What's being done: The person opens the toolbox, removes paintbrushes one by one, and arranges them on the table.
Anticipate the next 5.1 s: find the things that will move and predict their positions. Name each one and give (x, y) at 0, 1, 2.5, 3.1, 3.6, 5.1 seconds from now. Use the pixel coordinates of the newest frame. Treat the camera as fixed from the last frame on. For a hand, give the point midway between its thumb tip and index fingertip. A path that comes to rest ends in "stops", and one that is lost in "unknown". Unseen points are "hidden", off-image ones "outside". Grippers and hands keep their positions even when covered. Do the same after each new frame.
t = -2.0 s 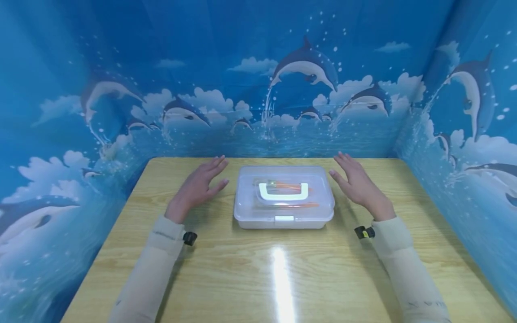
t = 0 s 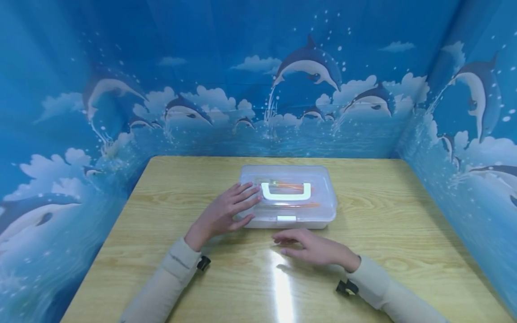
right hand: (276, 244) (288, 233) (289, 223) stops

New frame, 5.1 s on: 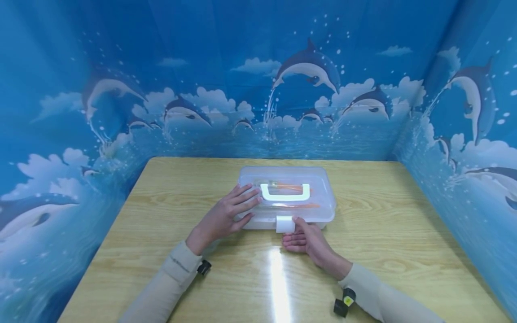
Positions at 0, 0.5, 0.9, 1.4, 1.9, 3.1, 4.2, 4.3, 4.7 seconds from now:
right hand: (289, 224) (288, 224) (289, 224) (288, 225) (289, 222) (288, 229) (292, 240) (292, 240) (295, 236)

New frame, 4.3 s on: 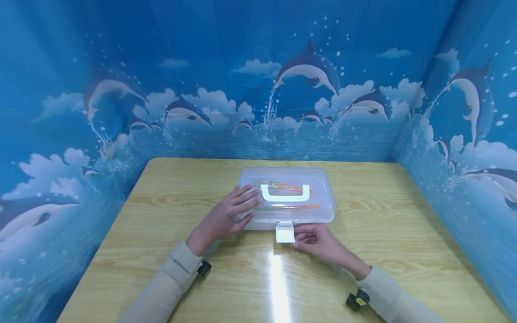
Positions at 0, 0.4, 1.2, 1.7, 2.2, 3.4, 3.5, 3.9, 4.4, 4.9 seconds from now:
right hand: (292, 241) (294, 237) (322, 206) (321, 206) (318, 206) (318, 207) (318, 208) (319, 208) (319, 206) (322, 201)

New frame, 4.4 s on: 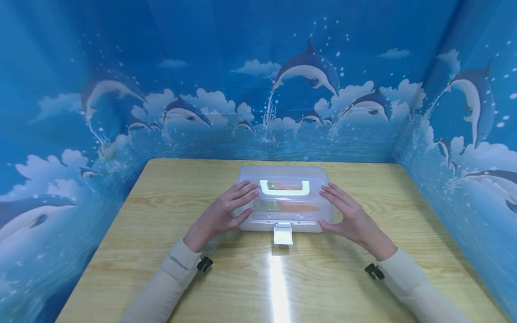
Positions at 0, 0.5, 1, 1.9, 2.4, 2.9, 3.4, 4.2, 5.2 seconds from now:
left hand: (256, 202) (252, 202) (244, 208) (236, 223) (232, 230) (234, 235) stops
right hand: (319, 207) (321, 203) (322, 198) (325, 189) (324, 179) (322, 172) (323, 168) (323, 161) (325, 155)

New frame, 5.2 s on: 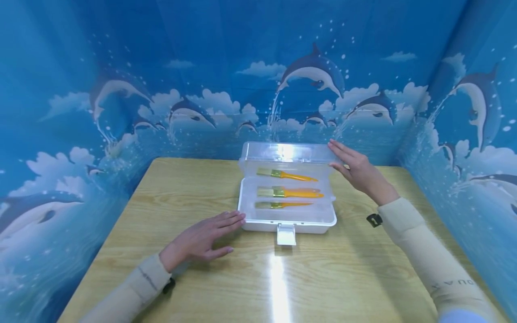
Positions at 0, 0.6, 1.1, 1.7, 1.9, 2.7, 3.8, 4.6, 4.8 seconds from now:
right hand: (330, 156) (328, 148) (326, 140) (325, 137) (326, 136) (326, 132) (324, 134) (320, 136) (319, 137)

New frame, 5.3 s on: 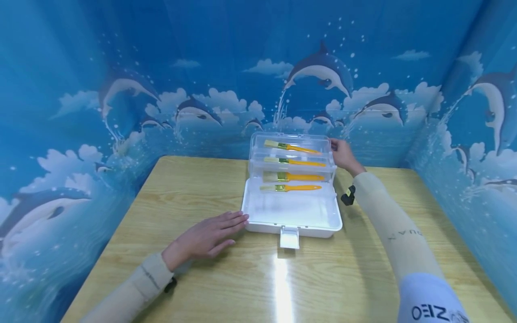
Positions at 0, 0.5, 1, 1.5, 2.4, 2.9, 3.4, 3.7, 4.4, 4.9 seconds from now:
right hand: (324, 142) (321, 148) (320, 150) (319, 155) (321, 157) (327, 154) (332, 151) (333, 152) (316, 170) (309, 180)

